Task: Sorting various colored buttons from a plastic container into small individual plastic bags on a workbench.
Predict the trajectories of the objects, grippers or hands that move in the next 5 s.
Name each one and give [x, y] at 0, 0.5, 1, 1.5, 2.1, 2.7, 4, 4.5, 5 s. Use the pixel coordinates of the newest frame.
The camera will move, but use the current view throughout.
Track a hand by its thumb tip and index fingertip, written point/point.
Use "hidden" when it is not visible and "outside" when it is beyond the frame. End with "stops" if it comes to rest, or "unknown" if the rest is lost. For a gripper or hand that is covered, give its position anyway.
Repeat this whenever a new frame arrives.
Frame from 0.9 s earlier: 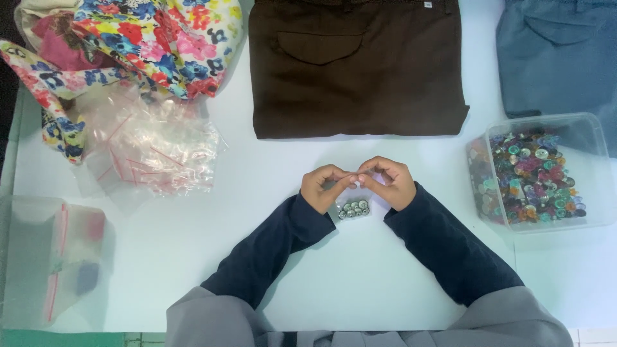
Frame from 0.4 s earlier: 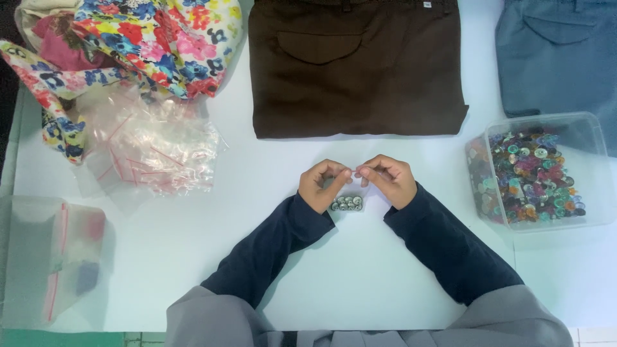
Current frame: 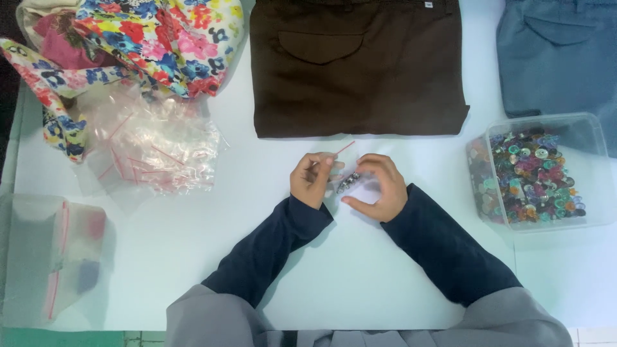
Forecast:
small zip bag of dark buttons: [343, 172] [358, 165] [357, 162] [354, 164] [357, 165] [356, 165] [213, 238] outside [20, 242]
left hand: [331, 157]/[333, 165] [331, 170]/[328, 158] [350, 170]/[348, 165] [349, 173]/[345, 162] [356, 178]/[347, 160] [344, 169]/[345, 163] [213, 232]/[212, 236] [6, 280]/outside [31, 240]/[23, 237]
right hand: [341, 195]/[356, 170] [367, 166]/[364, 165] [368, 163]/[364, 155] [364, 166]/[362, 159] [364, 165]/[362, 164] [367, 161]/[362, 160] [229, 227]/[228, 232] outside [69, 228]/[44, 223]

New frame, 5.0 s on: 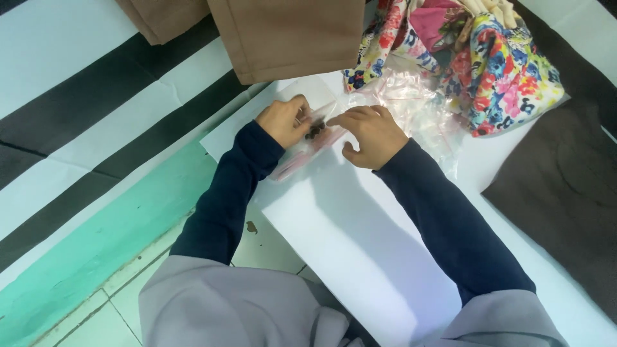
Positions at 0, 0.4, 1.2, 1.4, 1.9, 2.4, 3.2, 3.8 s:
small zip bag of dark buttons: [318, 125] [319, 132] [324, 128] [325, 128] [333, 127] [333, 130] stops
left hand: [305, 124]/[304, 118] [326, 125]/[314, 117] [333, 94]/[319, 124] [334, 94]/[317, 126] [341, 112]/[330, 123] [331, 107]/[322, 131] [338, 111]/[324, 135] [342, 161]/[331, 132]
right hand: [348, 145]/[332, 125] [344, 140]/[335, 138] [343, 127]/[339, 128] [345, 133]/[340, 134] [350, 132]/[336, 104] [359, 135]/[342, 109] [352, 138]/[338, 127] [355, 161]/[367, 131]

